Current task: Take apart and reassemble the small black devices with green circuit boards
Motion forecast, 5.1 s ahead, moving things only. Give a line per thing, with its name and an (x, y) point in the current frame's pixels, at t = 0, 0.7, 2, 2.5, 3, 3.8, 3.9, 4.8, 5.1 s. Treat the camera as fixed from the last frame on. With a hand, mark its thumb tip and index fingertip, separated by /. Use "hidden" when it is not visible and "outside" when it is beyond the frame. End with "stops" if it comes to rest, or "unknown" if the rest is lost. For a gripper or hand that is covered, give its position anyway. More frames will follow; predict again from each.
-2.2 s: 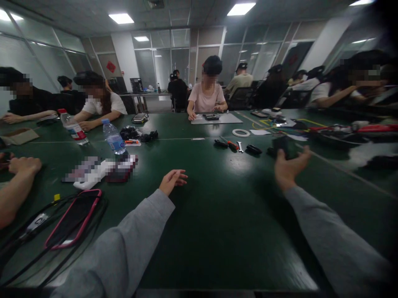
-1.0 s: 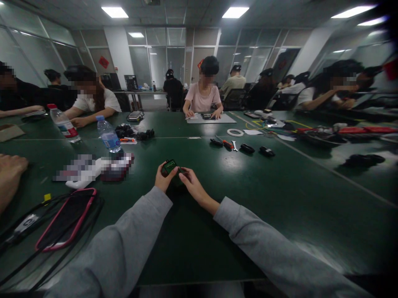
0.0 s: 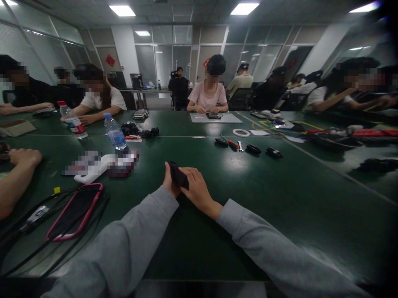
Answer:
black plastic device case: (178, 175) (170, 175) (170, 177) (178, 175) (184, 174) (189, 175) (190, 175) (191, 175) (210, 160)
left hand: (167, 163)/(185, 167) (158, 161)/(180, 162) (161, 160)/(179, 164) (166, 161)/(184, 166) (183, 166)/(184, 166) (182, 167)/(183, 165) (182, 167)/(184, 166) (184, 167)/(184, 166) (177, 164)/(178, 163)
right hand: (184, 184)/(179, 169) (180, 188)/(186, 169) (170, 198)/(172, 173) (180, 184)/(182, 166) (184, 178)/(186, 165) (188, 177)/(186, 166) (188, 177)/(186, 166) (191, 178)/(187, 164) (211, 159)/(212, 154)

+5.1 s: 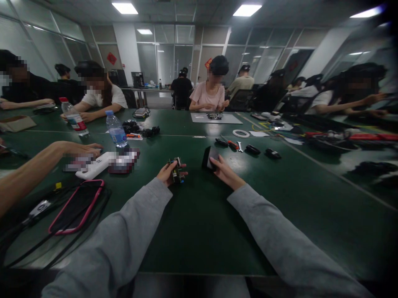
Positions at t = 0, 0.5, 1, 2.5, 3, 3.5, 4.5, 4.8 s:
black plastic device case: (210, 159) (216, 156) (204, 151) (198, 160) stops
green circuit board: (177, 171) (178, 156) (182, 154) (177, 152) (176, 145) (197, 127) (191, 140) (191, 146)
left hand: (178, 162)/(179, 161) (175, 145)/(182, 149) (178, 144)/(183, 147) (173, 140)/(184, 142) (171, 135)/(179, 137) (190, 113)/(196, 119) (177, 130)/(179, 132) (168, 130)/(170, 132)
right hand: (212, 159)/(212, 153) (220, 151)/(215, 151) (209, 146)/(203, 146) (195, 152)/(192, 154) (198, 136)/(196, 132) (197, 129)/(196, 122) (190, 147)/(195, 140) (189, 152)/(194, 143)

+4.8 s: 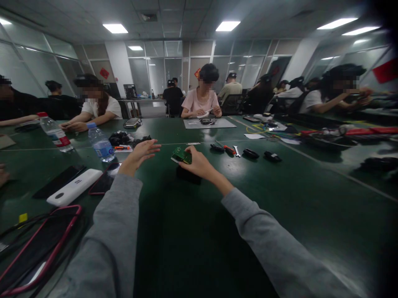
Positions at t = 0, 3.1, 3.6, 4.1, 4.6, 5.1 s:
black device with green circuit board: hidden hidden hidden (306, 160) (173, 174) (178, 174)
left hand: (155, 140)/(158, 141) (161, 176)/(164, 174) (161, 176)/(164, 175) (161, 174)/(163, 170) (174, 165)/(176, 165) (172, 164)/(178, 166)

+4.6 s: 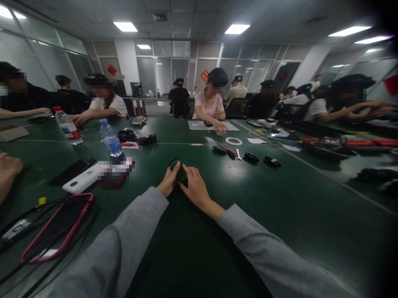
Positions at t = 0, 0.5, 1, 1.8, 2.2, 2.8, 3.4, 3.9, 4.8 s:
right hand: (182, 181)/(183, 165) (191, 170)/(189, 168) (186, 174)/(187, 167) (184, 176)/(184, 169) (184, 176)/(183, 170) (184, 176)/(183, 171) (188, 172)/(183, 172) stops

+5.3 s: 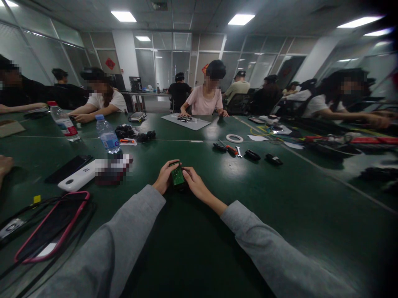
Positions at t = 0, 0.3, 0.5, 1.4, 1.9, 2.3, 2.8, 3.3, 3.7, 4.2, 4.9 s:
right hand: (184, 171)/(182, 169) (185, 172)/(182, 169) (185, 172)/(181, 169) (185, 170)/(183, 168) (186, 170)/(185, 171) (184, 171)/(182, 172) (181, 174)/(182, 171) (182, 175)/(182, 170) (181, 178)/(181, 167) (186, 180)/(183, 167) (184, 180)/(182, 167)

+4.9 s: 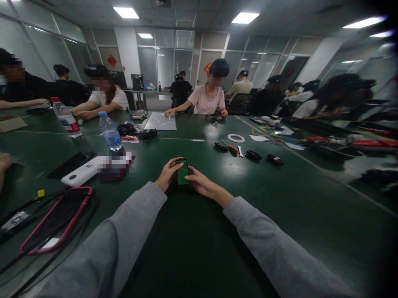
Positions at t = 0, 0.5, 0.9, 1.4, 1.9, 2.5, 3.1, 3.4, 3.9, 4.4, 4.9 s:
left hand: (183, 164)/(182, 158) (183, 164)/(182, 159) (185, 175)/(185, 158) (185, 174)/(185, 158) (184, 172)/(184, 158) (184, 175)/(185, 159) (182, 175)/(184, 159) (183, 174)/(184, 159) (184, 174)/(184, 159) (183, 175)/(184, 159) (180, 168)/(185, 159)

